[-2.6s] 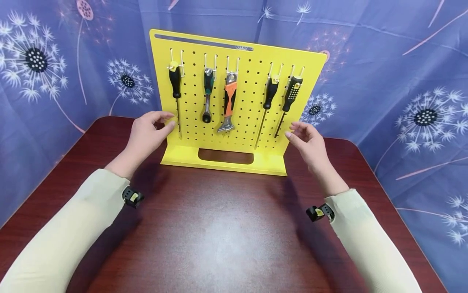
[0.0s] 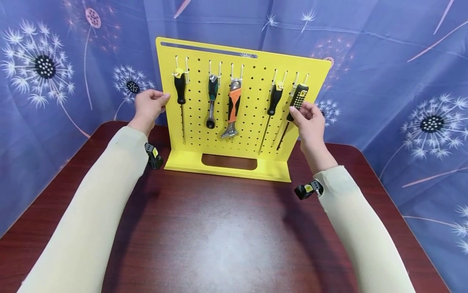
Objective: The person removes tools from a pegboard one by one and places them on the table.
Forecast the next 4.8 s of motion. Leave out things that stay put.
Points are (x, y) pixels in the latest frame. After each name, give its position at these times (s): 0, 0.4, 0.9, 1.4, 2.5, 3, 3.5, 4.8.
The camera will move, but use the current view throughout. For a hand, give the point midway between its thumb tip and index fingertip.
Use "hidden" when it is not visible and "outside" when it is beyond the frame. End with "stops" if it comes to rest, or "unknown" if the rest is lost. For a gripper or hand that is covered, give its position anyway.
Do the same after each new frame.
screwdriver with yellow-dotted black handle: (292, 115) (294, 117) (295, 119) (297, 121) (309, 144) (300, 166) (301, 173) (300, 180)
right hand: (297, 105) (299, 107) (300, 108) (303, 109) (314, 134) (304, 157) (304, 163) (302, 172)

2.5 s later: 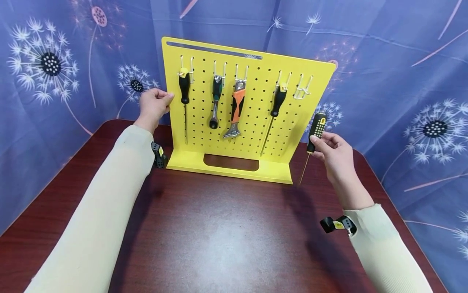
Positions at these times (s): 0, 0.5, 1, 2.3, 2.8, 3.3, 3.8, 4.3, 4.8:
screwdriver with yellow-dotted black handle: (312, 146) (303, 168) (303, 174) (302, 182) stops
right hand: (317, 136) (306, 159) (306, 165) (304, 174) (303, 174) (303, 174) (303, 175) (307, 173) (311, 157)

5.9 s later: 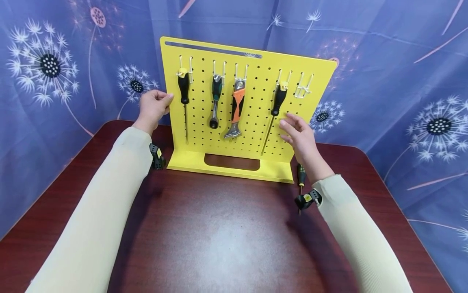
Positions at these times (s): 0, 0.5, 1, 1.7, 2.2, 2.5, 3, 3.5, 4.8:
long black-handled flathead screwdriver: (274, 116) (274, 116) (274, 115) (274, 116) (274, 118) (274, 118) (276, 121) (276, 123) (278, 125)
right hand: (287, 116) (282, 109) (281, 106) (279, 108) (279, 109) (279, 110) (281, 112) (282, 113) (283, 116)

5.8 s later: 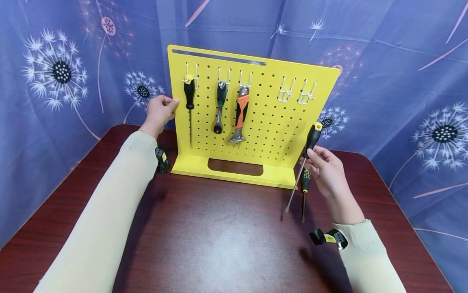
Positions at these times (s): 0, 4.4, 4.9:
long black-handled flathead screwdriver: (305, 159) (318, 191) (318, 191)
right hand: (311, 149) (321, 183) unknown

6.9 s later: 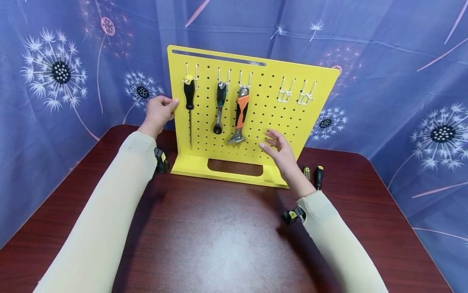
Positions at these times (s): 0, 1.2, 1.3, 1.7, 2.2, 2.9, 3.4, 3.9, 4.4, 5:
orange and black adjustable wrench: (241, 115) (241, 115) (241, 114) (241, 115) (240, 115) (240, 123) (241, 125) (241, 125) (241, 126) (238, 135)
right hand: (268, 136) (246, 120) (245, 120) (243, 119) (241, 121) (241, 126) (242, 128) (242, 129) (243, 128) (240, 138)

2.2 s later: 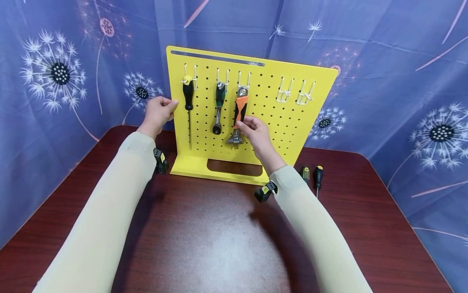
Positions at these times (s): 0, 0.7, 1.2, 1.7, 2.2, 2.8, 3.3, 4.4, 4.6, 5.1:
orange and black adjustable wrench: (239, 116) (239, 123) (240, 125) (240, 125) (240, 126) (237, 135) (238, 147) (260, 165) (268, 169) (289, 175)
right hand: (240, 121) (241, 126) (241, 128) (241, 129) (242, 128) (239, 138) (240, 152) (264, 167) (271, 168) (289, 171)

